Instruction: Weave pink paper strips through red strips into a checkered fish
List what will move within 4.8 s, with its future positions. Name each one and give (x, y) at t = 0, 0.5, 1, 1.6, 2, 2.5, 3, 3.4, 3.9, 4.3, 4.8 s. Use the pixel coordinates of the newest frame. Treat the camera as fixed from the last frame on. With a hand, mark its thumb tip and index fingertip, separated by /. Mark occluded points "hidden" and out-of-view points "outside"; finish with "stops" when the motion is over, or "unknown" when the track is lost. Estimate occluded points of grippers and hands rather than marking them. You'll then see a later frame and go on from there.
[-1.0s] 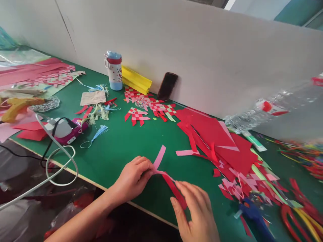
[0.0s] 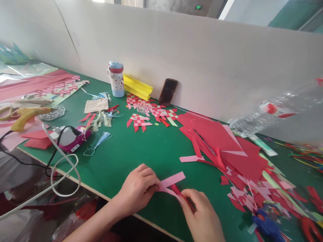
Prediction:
folded red paper strip: (182, 197) (195, 191) (187, 187) (183, 195) (187, 192) (191, 190) (184, 188) (179, 187) (179, 190) (189, 185) (182, 183)
right hand: (180, 195)/(181, 198) (199, 183)/(196, 185) (191, 177)/(188, 181) (185, 180)/(180, 182) (190, 179)/(186, 182) (194, 179)/(190, 182) (189, 180)/(187, 182) (184, 180)/(184, 178) (187, 181)/(184, 179) (197, 181)/(195, 180) (186, 179)/(186, 173)

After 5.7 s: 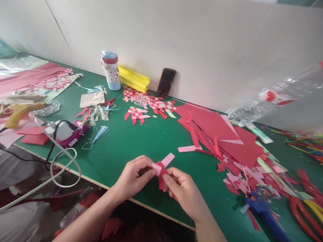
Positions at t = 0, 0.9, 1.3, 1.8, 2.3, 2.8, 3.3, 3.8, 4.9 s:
folded pink paper strip: (162, 164) (153, 158) (174, 153) (180, 163) (173, 147) (167, 141) (175, 148) (178, 147) (166, 140)
folded red paper strip: (161, 176) (163, 181) (183, 169) (191, 163) (180, 158) (185, 165) (173, 169) (178, 164) (178, 157)
left hand: (156, 169)/(157, 172) (153, 161)/(150, 162) (169, 158)/(168, 159) (176, 153)/(178, 157) (176, 146)/(174, 147) (174, 144)/(170, 143) (177, 148)/(171, 148) (180, 155)/(178, 147) (173, 140)/(172, 138)
right hand: (163, 172)/(161, 181) (160, 171)/(163, 179) (175, 155)/(177, 165) (186, 150)/(197, 164) (179, 154)/(179, 159) (187, 146)/(175, 145) (187, 149)/(183, 152) (187, 146)/(180, 144) (175, 154)/(172, 159)

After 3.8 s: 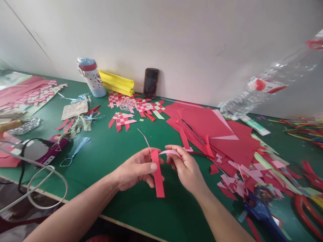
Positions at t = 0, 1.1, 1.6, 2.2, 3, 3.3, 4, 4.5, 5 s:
folded pink paper strip: (160, 153) (147, 147) (143, 144) (149, 151) (152, 153) (163, 157) (154, 158) (166, 150) (169, 157)
folded red paper strip: (158, 174) (160, 165) (164, 163) (168, 163) (167, 172) (166, 183) (161, 190) (166, 177) (163, 178)
left hand: (158, 164)/(160, 153) (151, 146)/(154, 143) (150, 146)/(149, 149) (153, 150)/(151, 152) (156, 154)/(154, 156) (159, 162)/(157, 155) (156, 155)/(154, 149) (160, 162)/(158, 153) (160, 162)/(159, 162)
right hand: (171, 151)/(165, 149) (157, 162)/(155, 167) (165, 155)/(154, 161) (164, 154)/(164, 167) (162, 175)/(168, 183) (159, 184)/(165, 189) (152, 181)/(155, 185) (158, 164)/(158, 174) (157, 167)/(153, 173)

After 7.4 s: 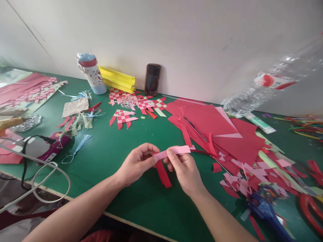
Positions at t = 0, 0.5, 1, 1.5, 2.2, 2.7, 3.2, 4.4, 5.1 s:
folded pink paper strip: (171, 153) (166, 146) (161, 143) (161, 143) (167, 147) (167, 158) (148, 182) (154, 172) (154, 172)
folded red paper strip: (163, 173) (165, 171) (159, 160) (158, 159) (166, 173) (168, 186) (158, 205) (163, 198) (163, 198)
bent red paper strip: (212, 147) (212, 147) (212, 147) (212, 147) (212, 147) (212, 147) (212, 147) (206, 145) (185, 139)
left hand: (163, 155)/(160, 154) (158, 150)/(156, 153) (163, 158)/(159, 153) (160, 153)/(157, 154) (160, 153)/(158, 156) (157, 166)/(155, 157) (137, 192)/(144, 187) (141, 207)/(150, 191) (141, 205)/(150, 190)
right hand: (167, 149)/(165, 156) (160, 155)/(158, 157) (158, 158)/(159, 163) (158, 158)/(158, 164) (158, 159)/(157, 161) (159, 162)/(161, 167) (153, 172)/(156, 177) (203, 147)/(196, 142) (189, 146)/(188, 143)

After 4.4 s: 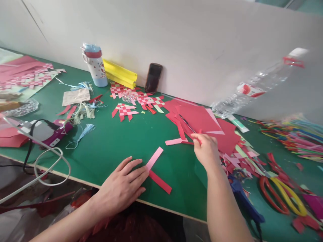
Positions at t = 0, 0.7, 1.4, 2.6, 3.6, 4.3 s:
bent red paper strip: (198, 138) (181, 132) (180, 140) (179, 139) (191, 140) (195, 140)
left hand: (144, 185)/(151, 173) (144, 184)/(151, 172) (151, 167)/(150, 170) (147, 166)/(149, 157) (148, 166)/(150, 155) (148, 166)/(151, 153)
right hand: (196, 139)/(190, 136) (184, 137)/(184, 136) (180, 140)/(175, 138) (177, 143)/(172, 134) (192, 138)/(191, 131) (165, 146)/(164, 148)

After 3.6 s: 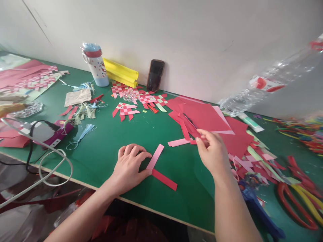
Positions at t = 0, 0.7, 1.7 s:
left hand: (148, 168)/(151, 157) (148, 168)/(151, 154) (148, 168)/(147, 165)
right hand: (197, 138)/(196, 131) (166, 147)/(165, 150) (200, 146)/(195, 135)

